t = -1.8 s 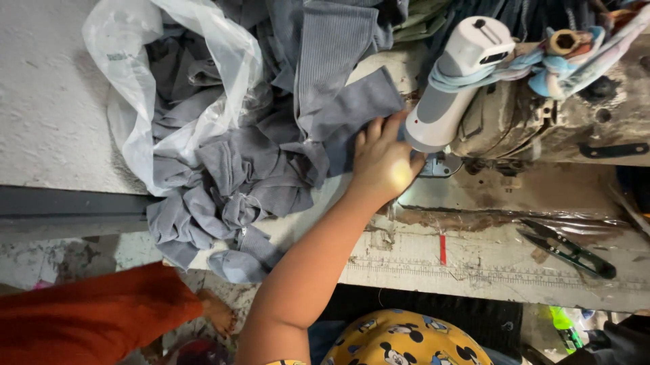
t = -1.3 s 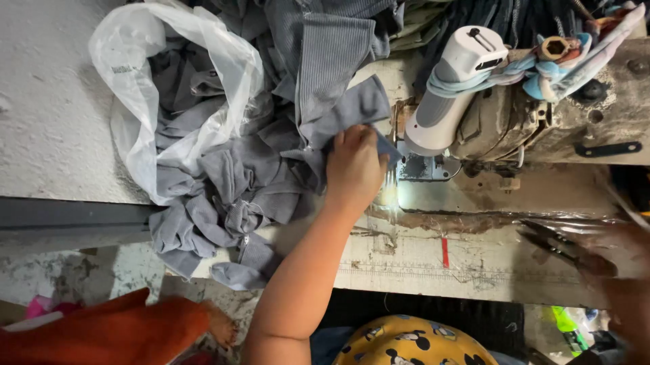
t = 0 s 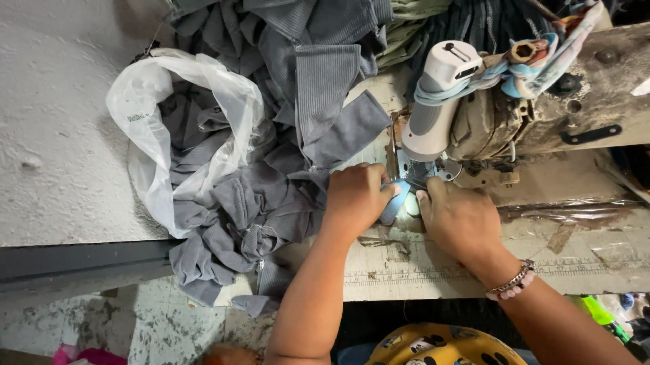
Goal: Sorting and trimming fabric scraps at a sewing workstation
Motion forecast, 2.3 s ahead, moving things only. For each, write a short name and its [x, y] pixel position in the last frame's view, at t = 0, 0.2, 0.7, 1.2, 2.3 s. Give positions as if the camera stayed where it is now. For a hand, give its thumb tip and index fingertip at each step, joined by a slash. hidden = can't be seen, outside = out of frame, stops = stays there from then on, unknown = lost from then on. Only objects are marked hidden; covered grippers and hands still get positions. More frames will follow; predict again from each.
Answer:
gray ribbed fabric cuff: [394, 201] [394, 202] [397, 197] [399, 197] [520, 219]
left hand: [393, 189]/[384, 187] [394, 188]/[384, 186] [394, 189]/[386, 184] [398, 189]/[390, 182] [444, 232]/[437, 216]
right hand: [422, 198]/[438, 200] [422, 196]/[435, 201] [423, 200]/[435, 197] [427, 197]/[437, 194] [596, 223]/[600, 217]

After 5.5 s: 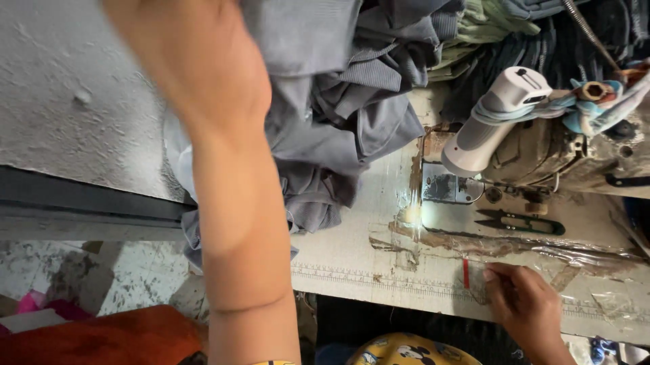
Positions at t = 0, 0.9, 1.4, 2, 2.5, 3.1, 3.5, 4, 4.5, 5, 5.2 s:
black thread snips: [522, 222] [522, 222] [522, 222] [522, 222] [522, 222] [490, 228] hidden hidden hidden hidden hidden
chain of gray fabric pieces: hidden [478, 297] [493, 302] [435, 277] [410, 260] [402, 266] [404, 269] [417, 294] [421, 273] stops
right hand: [489, 277]/[490, 270] [523, 324]/[516, 320] [535, 340]/[549, 315] outside/[498, 338] outside [506, 247]/[504, 230] [469, 327]/[460, 287] outside outside outside/[450, 363] outside/[449, 361]

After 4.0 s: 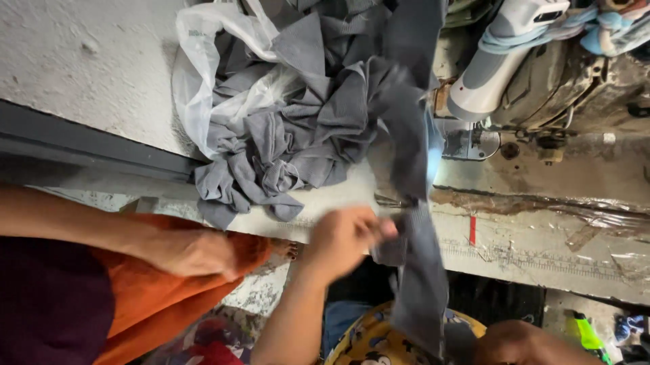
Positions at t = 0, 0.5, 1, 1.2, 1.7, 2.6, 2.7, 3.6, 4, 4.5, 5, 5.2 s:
black thread snips: hidden hidden hidden hidden hidden hidden [500, 340] [526, 240] [492, 318] [482, 259] [473, 262] [469, 263]
chain of gray fabric pieces: [416, 243] [425, 227] [421, 228] [420, 228] [419, 229] [420, 231] [423, 232] [437, 199] [430, 243] [416, 243] [436, 256] [432, 267]
left hand: [402, 229]/[386, 237] [424, 11]/[421, 24] outside [364, 3]/outside [369, 35]/outside [391, 57]/[385, 55] [396, 83]/[387, 85] [417, 197]/[432, 179] [412, 188]/[429, 170] [480, 328]/[502, 338] [416, 239]/[428, 221] [429, 261]/[445, 258]
right hand: [521, 362]/outside [510, 335]/[505, 332] [460, 327]/[453, 318] [461, 323]/[452, 317] [455, 326]/[447, 318] [465, 346]/[454, 326] [466, 345]/[456, 332] [481, 246]/[484, 213] [467, 327]/[470, 322] [455, 276]/[455, 250] [462, 332]/[461, 311] [487, 292]/[481, 270]

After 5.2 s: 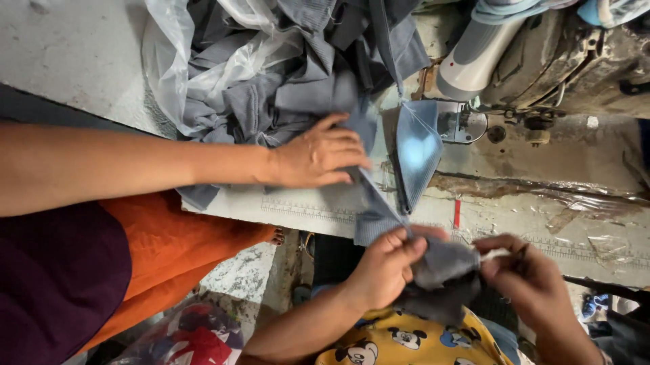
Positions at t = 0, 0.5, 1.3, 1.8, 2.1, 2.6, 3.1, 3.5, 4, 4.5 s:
black thread snips: [464, 245] [455, 248] [448, 302] [443, 340] [465, 310] [501, 263] [511, 258] [486, 275] [472, 227] [480, 227]
chain of gray fabric pieces: [427, 248] [399, 237] [410, 242] [411, 239] [410, 217] [414, 212] [429, 217] [416, 219] [382, 238] [392, 217]
left hand: [425, 242]/[441, 239] [457, 305]/[473, 308] [341, 220]/[404, 199] [346, 204]/[414, 176] [377, 198]/[396, 161] [350, 175]/[375, 144] [380, 202]/[444, 209] [393, 203]/[404, 213] [350, 247]/[344, 249] [393, 279]/[369, 206]
right hand: [480, 273]/[475, 252] [428, 270]/[411, 237] [430, 340]/[412, 315] [423, 347]/[400, 313] [452, 305]/[442, 290] [462, 283]/[471, 218] [465, 263]/[467, 249] [444, 283]/[453, 284] [453, 244]/[463, 207] [401, 235]/[406, 228]

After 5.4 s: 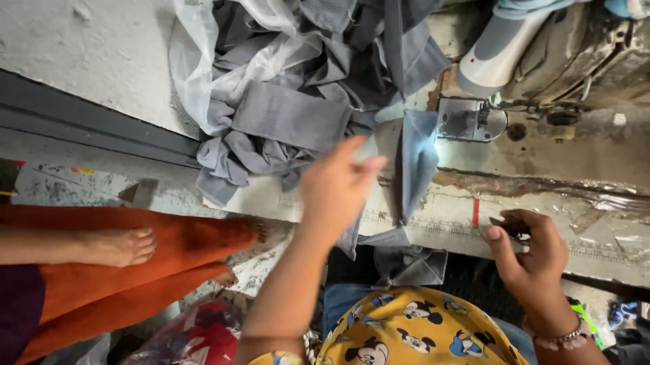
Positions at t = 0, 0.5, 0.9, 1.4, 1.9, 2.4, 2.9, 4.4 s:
black thread snips: [511, 227] [477, 208] [503, 217] [536, 207] [465, 278] [452, 323] [446, 318] [502, 268]
chain of gray fabric pieces: [408, 228] [447, 183] [441, 181] [469, 188] [446, 236] [435, 229] [428, 244] [398, 224]
left hand: [378, 158]/[359, 133] [440, 156]/[444, 153] [402, 129]/[414, 134] [428, 239]/[430, 241] [421, 228]/[438, 242] [440, 203]/[433, 193] [444, 224]/[440, 221] [387, 276]/[381, 253]
right hand: [491, 229]/[510, 217] [430, 231]/[443, 205] [467, 229]/[469, 238] [514, 198]/[510, 215] [436, 286]/[436, 276] [421, 312]/[447, 319] [418, 310]/[441, 316] [476, 278]/[482, 241]

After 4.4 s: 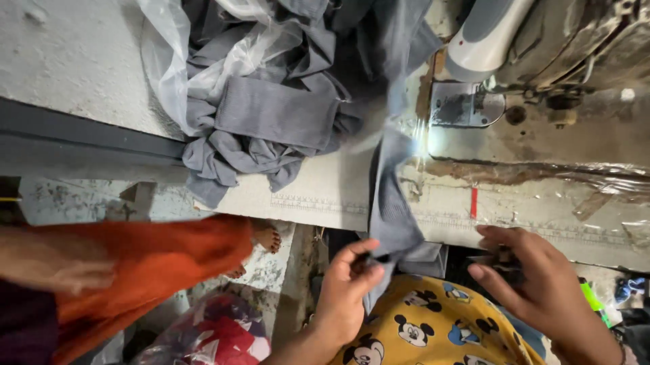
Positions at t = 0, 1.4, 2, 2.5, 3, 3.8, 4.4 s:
black thread snips: [503, 262] [444, 305] [458, 295] hidden hidden hidden [628, 164]
chain of gray fabric pieces: [394, 218] [412, 270] [420, 264] [487, 284] [429, 277] [376, 272] hidden
pile of gray fabric pieces: [355, 41] [390, 22] outside outside outside outside outside
left hand: [384, 273]/[378, 248] [433, 7]/outside [414, 18]/outside [422, 317]/[434, 295] [395, 272]/[382, 263] [390, 170]/[414, 152] outside
right hand: [475, 272]/[481, 234] [416, 308]/[437, 306] [434, 301]/[428, 282] unknown

